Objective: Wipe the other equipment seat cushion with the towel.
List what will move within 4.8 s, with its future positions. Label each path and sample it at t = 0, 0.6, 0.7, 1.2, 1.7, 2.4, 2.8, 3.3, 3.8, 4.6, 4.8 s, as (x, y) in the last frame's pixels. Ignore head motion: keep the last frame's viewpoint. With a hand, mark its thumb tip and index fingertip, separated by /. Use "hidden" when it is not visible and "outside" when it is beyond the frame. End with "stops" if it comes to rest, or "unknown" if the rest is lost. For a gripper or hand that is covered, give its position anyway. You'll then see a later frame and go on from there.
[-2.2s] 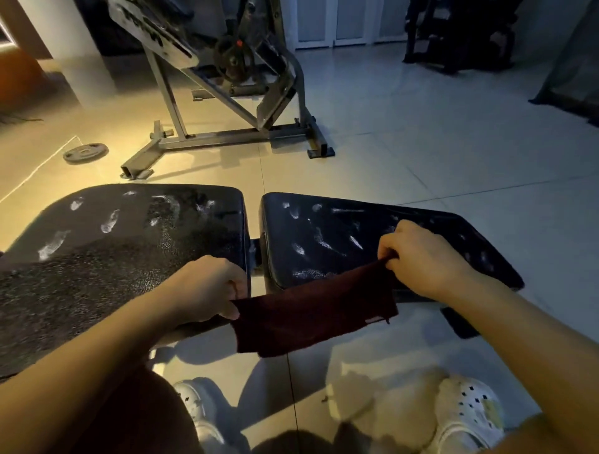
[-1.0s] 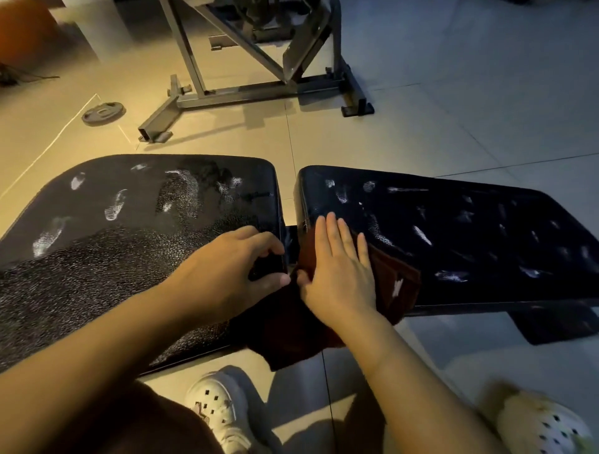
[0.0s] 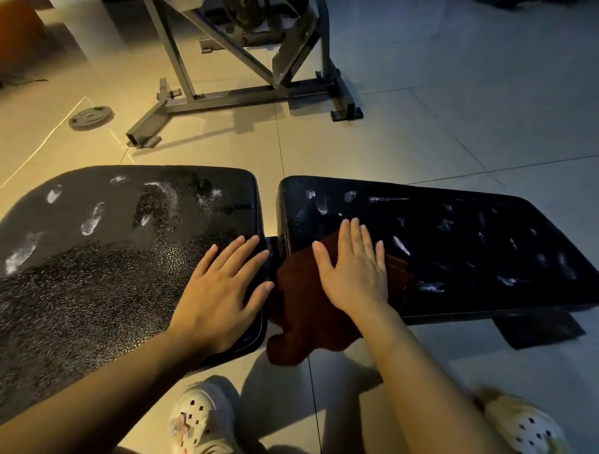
dark red towel: (323, 301) (347, 297) (351, 292) (402, 278) (392, 289) (351, 321) (360, 305) (337, 308) (338, 315) (316, 321) (369, 326)
left hand: (271, 280)/(269, 247) (270, 282)/(269, 255) (271, 282)/(270, 252) (270, 282)/(269, 254) (271, 282)/(270, 251) (280, 295)/(278, 273) (286, 301)/(296, 271) (282, 306)/(300, 283) (291, 313)/(314, 285) stops
right hand: (319, 243)/(347, 217) (280, 296)/(311, 254) (283, 277)/(307, 239) (416, 238)/(436, 225) (388, 256)/(410, 235) (369, 303)/(390, 272) (380, 289)/(399, 272) (307, 311)/(324, 286) (375, 303)/(389, 284) (377, 313)/(408, 324) (442, 315)/(454, 323)

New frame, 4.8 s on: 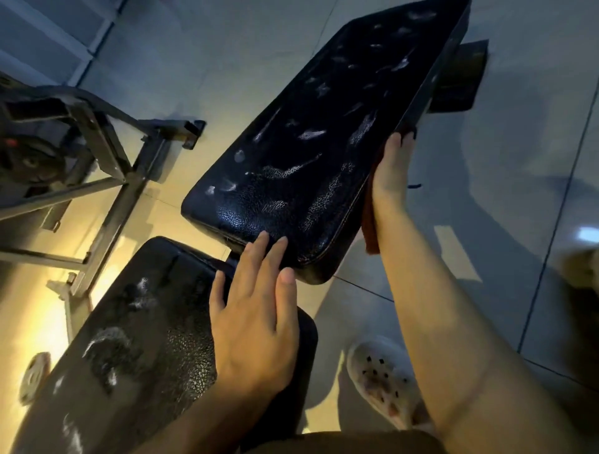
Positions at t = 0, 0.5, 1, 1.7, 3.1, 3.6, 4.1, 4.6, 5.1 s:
dark red towel: (371, 213) (333, 273) (374, 253) (337, 260) (420, 188) (380, 205) (382, 211) (372, 226) (361, 254)
right hand: (395, 134)/(411, 131) (353, 209)/(371, 186) (332, 232)/(358, 203) (356, 191)/(376, 172) (399, 123)/(412, 124) (394, 116)/(414, 113) (404, 104)/(419, 105) (397, 111)/(413, 116) (369, 153)/(390, 151)

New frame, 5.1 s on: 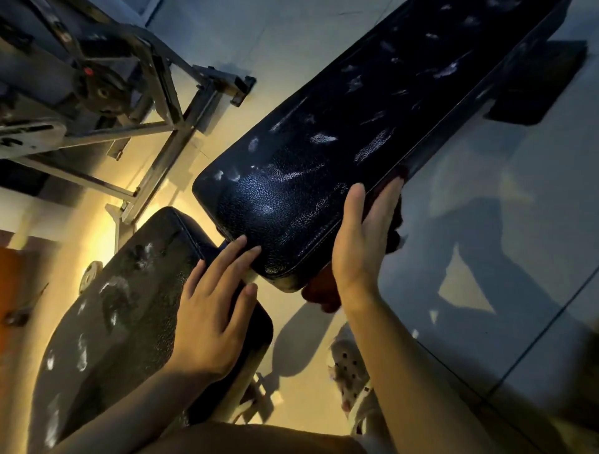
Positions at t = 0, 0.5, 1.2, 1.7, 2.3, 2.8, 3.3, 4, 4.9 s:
dark red towel: (332, 276) (410, 242) (380, 240) (402, 259) (400, 255) (401, 236) (373, 234) (374, 244) (307, 315)
right hand: (360, 182)/(396, 175) (356, 197)/(392, 185) (414, 126)/(443, 131) (345, 210)/(383, 187) (322, 242)/(365, 208) (309, 240)/(362, 206) (298, 252)/(353, 217) (304, 261)/(342, 225) (318, 263)/(344, 228)

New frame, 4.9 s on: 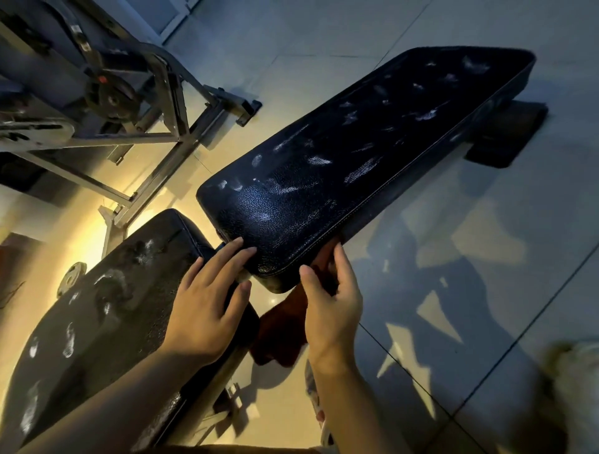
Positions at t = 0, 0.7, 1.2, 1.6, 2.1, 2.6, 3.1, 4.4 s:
dark red towel: (292, 314) (300, 326) (343, 328) (457, 177) (407, 205) (403, 176) (404, 211) (387, 221)
left hand: (247, 278)/(257, 245) (347, 377)/(318, 272) (367, 381)/(332, 302) (412, 217)/(386, 205) (359, 214)/(347, 204) (309, 172)/(329, 180) (325, 201)/(308, 199) (272, 215)/(284, 201)
right hand: (306, 267)/(332, 239) (310, 257)/(320, 240) (308, 184)/(318, 134) (551, 54)/(572, 19) (504, 99)/(528, 81) (485, 20)/outside (501, 35)/(539, 13) (522, 98)/(493, 67)

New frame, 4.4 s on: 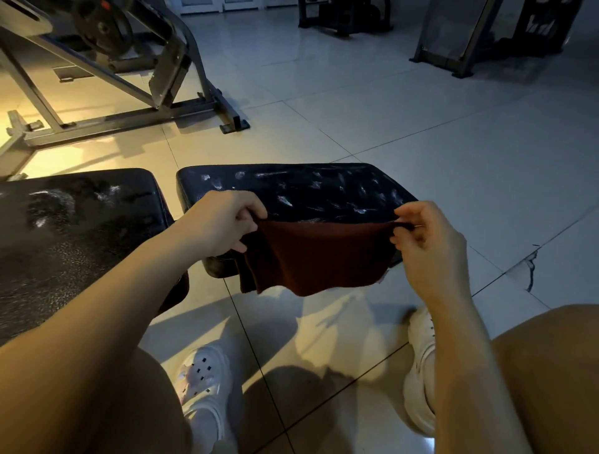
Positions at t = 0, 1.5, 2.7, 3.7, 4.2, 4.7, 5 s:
dark red towel: (318, 255) (280, 258) (316, 251) (306, 245) (246, 260) (219, 273) (219, 247)
left hand: (255, 220)/(267, 215) (252, 237)/(263, 224) (275, 231)/(273, 235) (248, 270)/(267, 257) (205, 291)/(202, 279) (182, 294)/(177, 285) (166, 255)/(159, 249)
right hand: (396, 228)/(390, 209) (284, 245)/(313, 237) (312, 235)/(332, 240) (284, 231)/(300, 215) (234, 228)/(243, 211) (226, 243)/(231, 219) (203, 218)/(215, 197)

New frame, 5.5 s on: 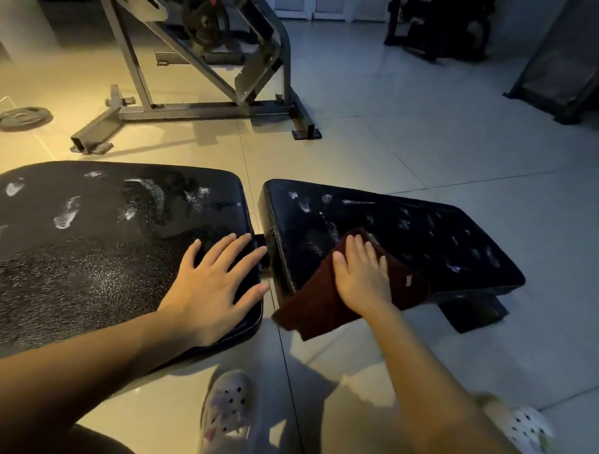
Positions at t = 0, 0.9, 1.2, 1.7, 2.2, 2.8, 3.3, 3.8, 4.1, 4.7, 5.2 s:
dark red towel: (339, 288) (337, 278) (334, 283) (330, 290) (328, 281) (355, 288) (369, 285) (366, 285) (355, 280) (359, 282) (367, 281)
left hand: (266, 278)/(264, 244) (263, 279)/(263, 262) (263, 279)/(262, 262) (262, 282)/(260, 263) (258, 286)/(255, 271) (301, 257)/(290, 245) (304, 266)/(292, 258) (299, 272)/(290, 261) (300, 276)/(290, 265) stops
right hand: (337, 251)/(350, 233) (299, 258)/(297, 229) (321, 233)/(326, 212) (324, 238)/(333, 218) (284, 253)/(291, 224) (327, 268)/(332, 240) (333, 273)/(335, 244) (329, 268)/(324, 241) (325, 240)/(327, 220) (347, 240)/(350, 217) (413, 251)/(415, 256)

